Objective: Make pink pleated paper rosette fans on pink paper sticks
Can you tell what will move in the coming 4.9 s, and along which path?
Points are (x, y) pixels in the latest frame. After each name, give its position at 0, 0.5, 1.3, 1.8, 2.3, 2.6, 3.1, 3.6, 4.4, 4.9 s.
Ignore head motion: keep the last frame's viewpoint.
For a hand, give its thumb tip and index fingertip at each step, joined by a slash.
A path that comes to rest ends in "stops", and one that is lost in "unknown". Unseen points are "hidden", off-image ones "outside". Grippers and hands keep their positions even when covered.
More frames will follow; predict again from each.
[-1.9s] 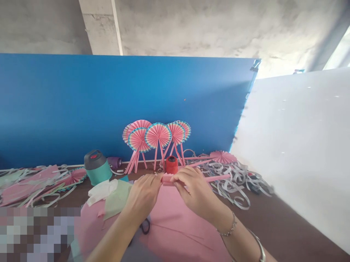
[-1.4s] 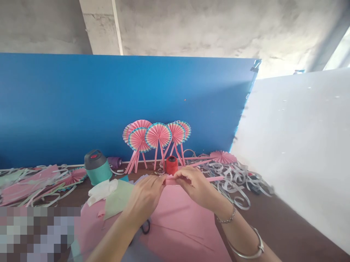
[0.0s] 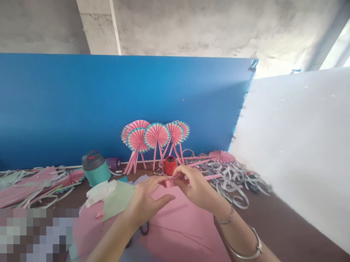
pink pleated fan with pastel rim: (170, 182) (166, 179) (169, 182) (170, 187) (169, 184) (169, 184) (167, 185) (178, 198) (167, 169) (164, 174)
left hand: (170, 191)/(170, 180) (162, 183)/(166, 181) (162, 186)/(164, 184) (160, 191)/(164, 190) (161, 189)/(163, 176) (163, 188)/(167, 186) (158, 176)/(161, 169) (163, 199)/(169, 193) (160, 187)/(166, 188) (155, 188)/(168, 186)
right hand: (177, 179)/(175, 179) (174, 180)/(170, 181) (172, 186)/(177, 181) (174, 204)/(165, 179) (172, 193)/(171, 191) (172, 191)/(173, 194) (186, 179)/(174, 173) (202, 178)/(195, 176) (194, 161)/(188, 162) (191, 163)/(184, 165)

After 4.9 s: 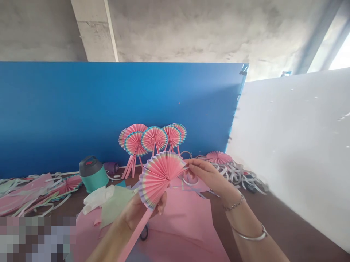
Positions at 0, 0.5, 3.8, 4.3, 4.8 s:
pink pleated fan with pastel rim: (162, 177) (150, 162) (162, 186) (189, 166) (178, 160)
left hand: (153, 191)/(166, 189) (147, 179)/(148, 183) (160, 194)/(153, 189) (162, 181)/(160, 181) (169, 186)/(174, 189)
right hand: (188, 165)/(182, 167) (171, 177)/(170, 179) (171, 187)/(170, 192) (188, 168)/(180, 171) unknown

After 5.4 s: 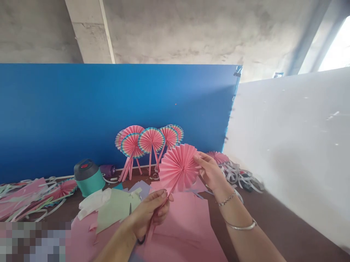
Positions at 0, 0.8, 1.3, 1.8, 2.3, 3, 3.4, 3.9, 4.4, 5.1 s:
pink pleated fan with pastel rim: (180, 169) (184, 179) (181, 186) (182, 175) (171, 164) (163, 158) (179, 167) (178, 167) (176, 169) (177, 179)
left hand: (168, 191)/(170, 201) (168, 192)/(168, 203) (169, 193)/(169, 205) (162, 191)/(162, 200) (155, 187)/(156, 194) (154, 183)/(157, 191) (160, 190)/(163, 190) (158, 191)/(162, 184) (157, 189)/(159, 185) (154, 189)/(157, 192)
right hand: (194, 156)/(194, 157) (193, 161)/(189, 150) (181, 173)/(181, 171) (206, 151)/(196, 143) (191, 158)/(187, 153) (188, 159)/(188, 153) (186, 161)/(181, 164) (191, 158)/(188, 157) (186, 165)/(184, 161) (180, 179)/(177, 182)

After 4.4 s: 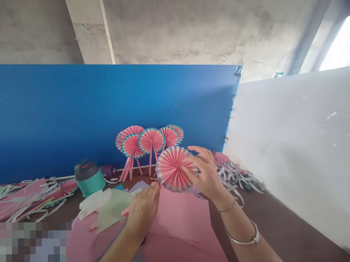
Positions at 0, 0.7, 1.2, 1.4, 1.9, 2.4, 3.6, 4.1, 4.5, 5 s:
pink pleated fan with pastel rim: (177, 169) (177, 180) (175, 193) (174, 197) (171, 197) (161, 176) (108, 167) (110, 168) (123, 155) (134, 144)
left hand: (158, 189)/(159, 185) (154, 189)/(158, 193) (153, 192)/(156, 195) (158, 193)/(160, 192) (159, 194)/(161, 199) (152, 185)/(154, 185) (124, 176)/(118, 177) (125, 174)/(117, 177) unknown
right hand: (186, 165)/(184, 161) (181, 179)/(178, 182) (177, 187)/(174, 191) (175, 189)/(170, 191) (170, 192)/(163, 189) (171, 181)/(165, 183) (165, 189)/(169, 189) (170, 181)/(172, 183) (181, 168)/(184, 171) (180, 170)/(182, 173)

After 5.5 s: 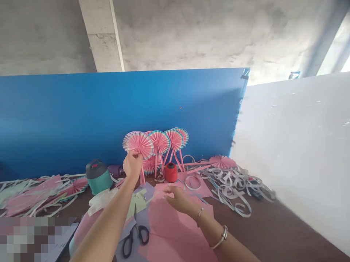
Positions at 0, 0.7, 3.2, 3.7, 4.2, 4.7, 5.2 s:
pink pleated fan with pastel rim: (140, 147) (164, 153) (206, 155) stops
pink pleated fan with blue rim: (149, 164) (149, 164) (146, 164) (143, 157) (140, 142) (138, 146) (151, 150)
left hand: (139, 156)/(140, 155) (161, 163)/(162, 163) (130, 171)/(131, 170) (121, 163)/(121, 165) (148, 160)/(148, 159) (144, 164)/(145, 163) (143, 166)/(144, 166)
right hand: (166, 197)/(161, 194) (167, 183)/(168, 172) unknown

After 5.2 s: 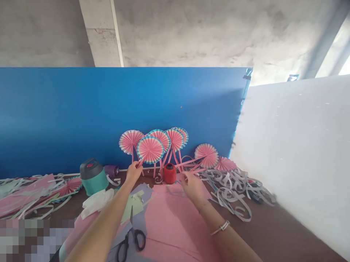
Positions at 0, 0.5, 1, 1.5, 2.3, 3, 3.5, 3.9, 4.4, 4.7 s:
pink pleated fan with blue rim: (150, 150) (141, 146) (139, 144) stops
large pink paper sheet: (178, 227) (178, 227) (178, 227) (178, 227) (181, 229) (177, 229) (173, 228) (171, 227) (168, 219) (168, 215)
left hand: (141, 166)/(142, 166) (141, 163)/(141, 163) (145, 163)/(143, 163) (141, 166)/(136, 161) (162, 225)/(164, 203) (169, 236)/(171, 218) (145, 213)/(153, 204) (148, 215)/(155, 207) (147, 215)/(154, 208) (154, 219)/(159, 211)
right hand: (183, 180)/(180, 176) (141, 211)/(145, 198) (143, 214)/(143, 200) (144, 212)/(143, 197) unknown

